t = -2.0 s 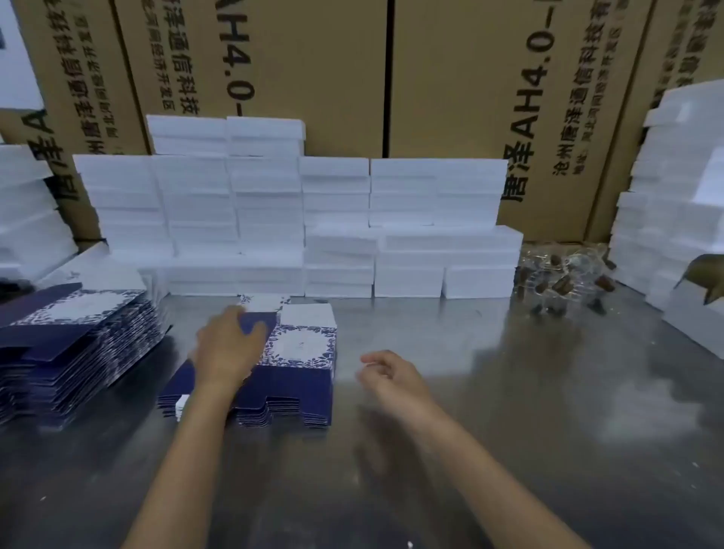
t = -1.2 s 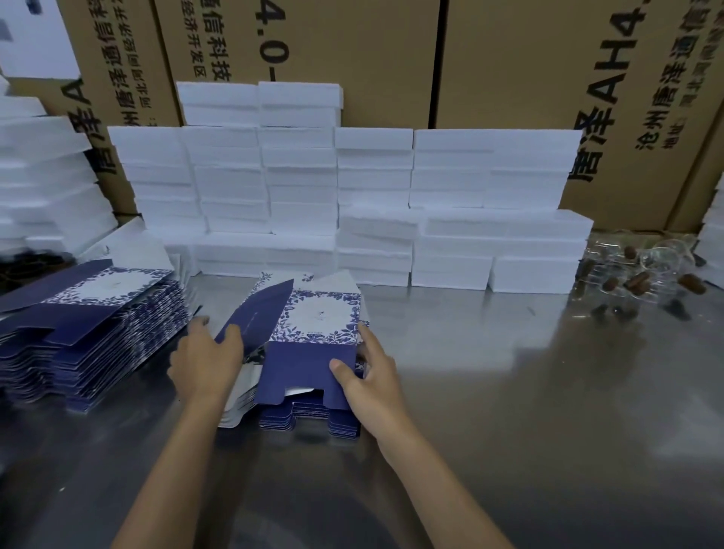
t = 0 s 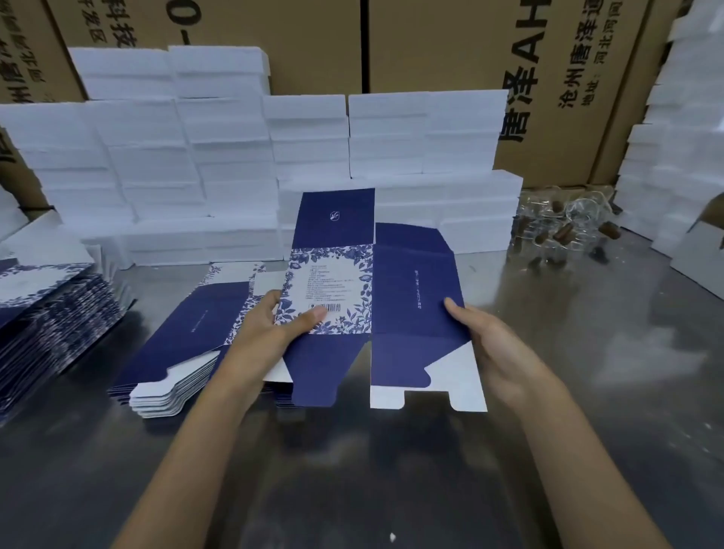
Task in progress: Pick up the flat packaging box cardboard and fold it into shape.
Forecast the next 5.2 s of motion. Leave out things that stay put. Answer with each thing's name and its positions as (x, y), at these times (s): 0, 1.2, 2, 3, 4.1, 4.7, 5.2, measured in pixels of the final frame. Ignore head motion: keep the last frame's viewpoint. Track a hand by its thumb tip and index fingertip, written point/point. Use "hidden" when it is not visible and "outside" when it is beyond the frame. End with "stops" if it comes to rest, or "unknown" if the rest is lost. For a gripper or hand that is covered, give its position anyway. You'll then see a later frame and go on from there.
navy floral packaging box: (373, 300) (403, 319) (378, 317) (379, 319) (386, 324) (385, 327) (381, 320)
left hand: (326, 313)/(311, 296) (379, 354)/(355, 289) (367, 324)/(360, 299) (361, 321)/(360, 300) (378, 320)/(376, 298) (372, 315)/(372, 297) (351, 312)/(356, 290)
right hand: (441, 304)/(419, 304) (461, 312)/(444, 320) (389, 347)/(404, 309) (412, 320)/(444, 343) (394, 321)/(394, 298) (397, 317)/(394, 300) (406, 304)/(433, 259)

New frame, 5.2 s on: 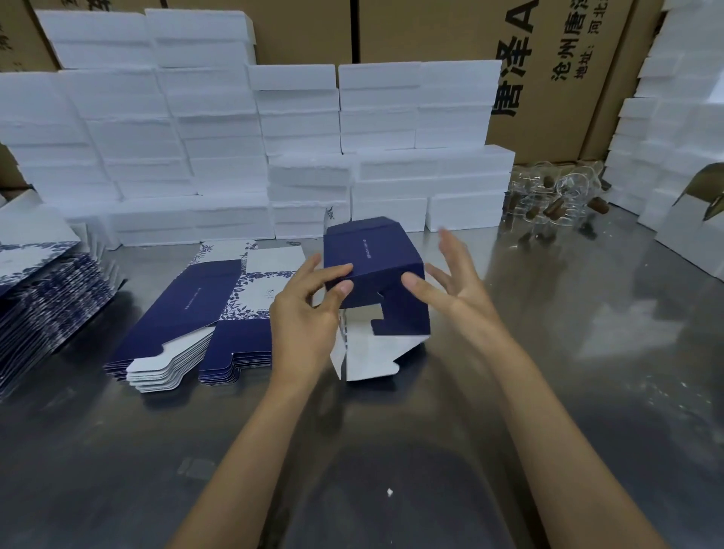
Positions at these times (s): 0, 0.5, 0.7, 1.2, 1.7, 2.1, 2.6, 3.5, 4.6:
navy floral packaging box: (376, 292) (370, 292) (367, 290) (370, 284) (368, 292) (371, 294) (375, 292) (374, 288) (373, 265)
left hand: (346, 284)/(350, 263) (351, 320)/(335, 286) (363, 321)/(330, 284) (294, 283)/(306, 285) (361, 295)/(365, 275) (363, 292)/(366, 273) (349, 288)/(368, 274) (369, 317)/(357, 255) (365, 294)/(302, 232)
right hand: (400, 275)/(427, 231) (404, 326)/(404, 262) (394, 319)/(401, 260) (383, 311)/(381, 267) (379, 297)/(375, 275) (379, 292)/(378, 277) (390, 290)/(384, 270) (383, 313)/(403, 273) (425, 289)/(423, 257)

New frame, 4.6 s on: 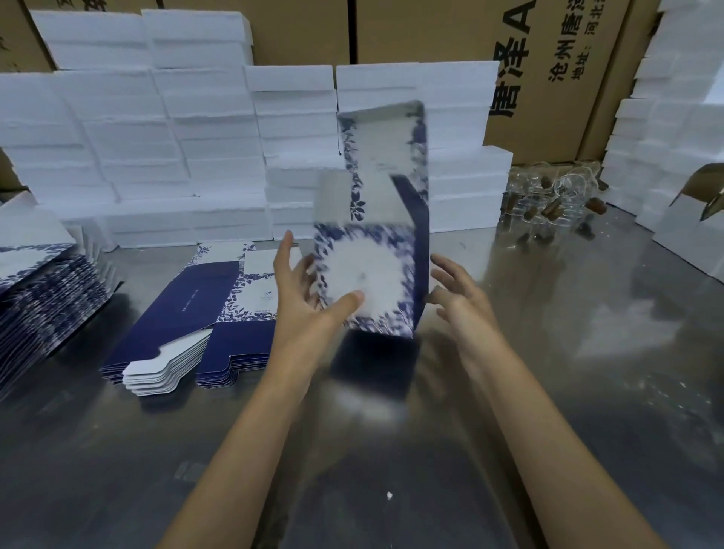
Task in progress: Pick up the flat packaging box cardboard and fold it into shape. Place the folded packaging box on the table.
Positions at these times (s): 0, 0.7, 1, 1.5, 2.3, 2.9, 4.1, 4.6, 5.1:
navy floral packaging box: (371, 266) (396, 302) (402, 302) (405, 304) (391, 318) (393, 317) (400, 331) stops
left hand: (364, 295)/(300, 232) (352, 258)/(336, 289) (349, 259)/(328, 286) (341, 247)/(336, 263) (339, 256)/(329, 259) (345, 264)/(336, 265) (375, 250)/(381, 257) (362, 248)/(364, 259) (342, 253)/(354, 258)
right hand: (424, 290)/(422, 257) (398, 276)/(423, 235) (401, 278)/(421, 235) (402, 282)/(417, 234) (416, 279)/(461, 293) (411, 255)/(452, 273) (378, 252)/(389, 259) (392, 251)/(398, 265) (415, 239)/(410, 248)

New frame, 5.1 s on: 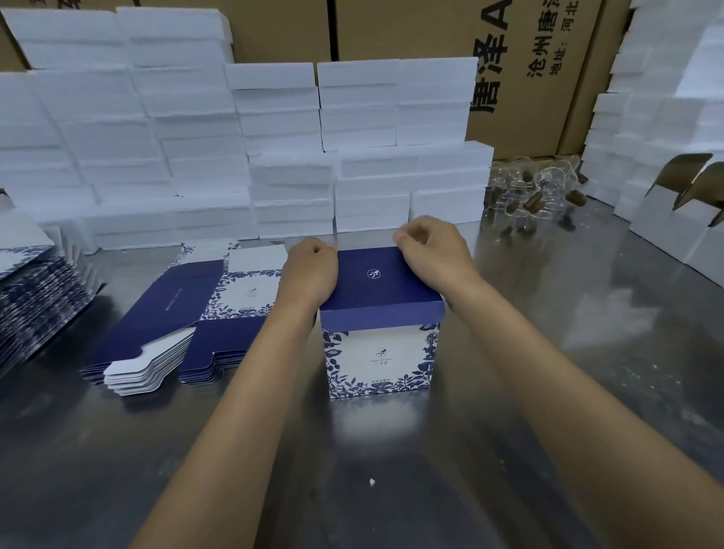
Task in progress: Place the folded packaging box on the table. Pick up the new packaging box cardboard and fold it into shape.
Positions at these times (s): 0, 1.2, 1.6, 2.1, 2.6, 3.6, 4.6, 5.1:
navy floral packaging box: (380, 323) (372, 297) (375, 296) (417, 268) (476, 213) (481, 208) stops
navy floral packaging box: (208, 308) (208, 308) (208, 308) (208, 308) (208, 308) (208, 308) (227, 260) (384, 251)
left hand: (324, 248)/(336, 253) (360, 289)/(362, 267) (350, 287)/(354, 263) (388, 278)/(375, 239) (404, 282)/(400, 276) (277, 282)/(276, 256) (142, 255)/(98, 235) (350, 251)/(343, 223)
right hand: (395, 232)/(391, 242) (379, 290)/(379, 269) (397, 286)/(396, 260) (383, 299)/(386, 260) (462, 230)/(472, 193) (308, 320)/(301, 311) (283, 274)/(295, 265) (424, 231)/(385, 264)

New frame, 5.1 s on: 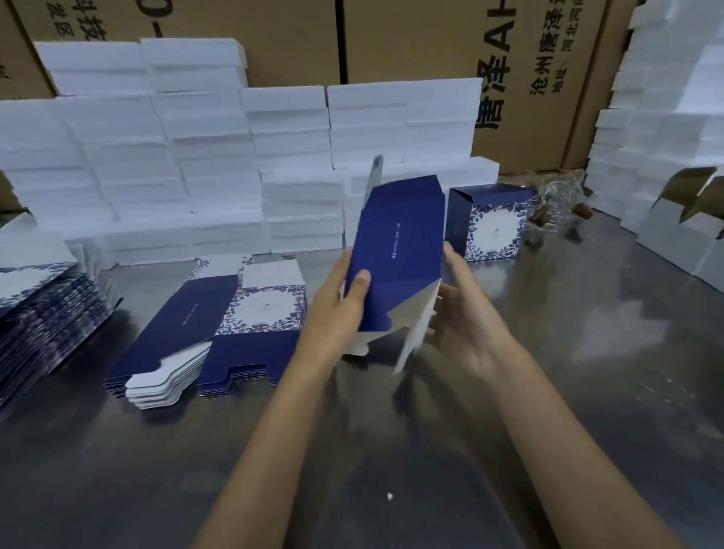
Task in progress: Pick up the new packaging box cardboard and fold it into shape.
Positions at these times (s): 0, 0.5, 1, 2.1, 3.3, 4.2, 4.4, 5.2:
navy floral packaging box: (396, 266) (405, 292) (384, 284) (386, 298) (383, 302) stops
left hand: (363, 267)/(356, 239) (385, 301)/(371, 268) (329, 293)/(327, 280) (305, 281)/(323, 300) (366, 307)/(353, 269) (368, 308)/(351, 269) (376, 314)/(353, 267) (372, 297)/(374, 284)
right hand: (436, 247)/(397, 279) (437, 298)/(422, 292) (452, 282)/(430, 283) (451, 287)/(434, 286) (408, 337)/(431, 339) (415, 296)/(444, 316) (429, 287)/(444, 295) (382, 296)/(384, 283)

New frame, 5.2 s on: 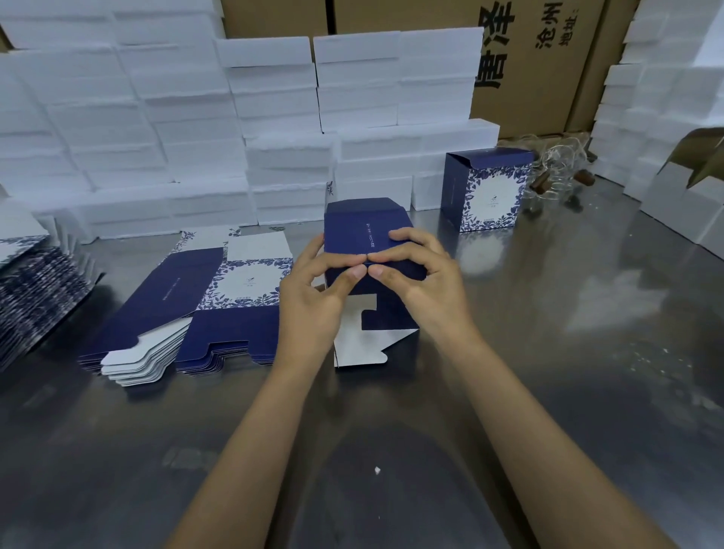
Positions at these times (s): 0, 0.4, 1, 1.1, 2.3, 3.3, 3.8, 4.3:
navy floral packaging box: (370, 277) (374, 279) (352, 239) (362, 251) (364, 273) (369, 269) (365, 266) (375, 266)
left hand: (361, 269)/(362, 256) (356, 273)/(353, 247) (347, 293)/(334, 275) (379, 319)/(384, 313) (357, 268)/(366, 252) (375, 310)/(360, 275) (366, 311)/(318, 231) (373, 315)/(325, 233)
right hand: (371, 268)/(372, 254) (383, 270)/(384, 242) (399, 258)/(400, 226) (396, 256)/(394, 224) (375, 274)/(374, 254) (421, 314)/(391, 260) (374, 290)/(393, 257) (387, 278)/(399, 263)

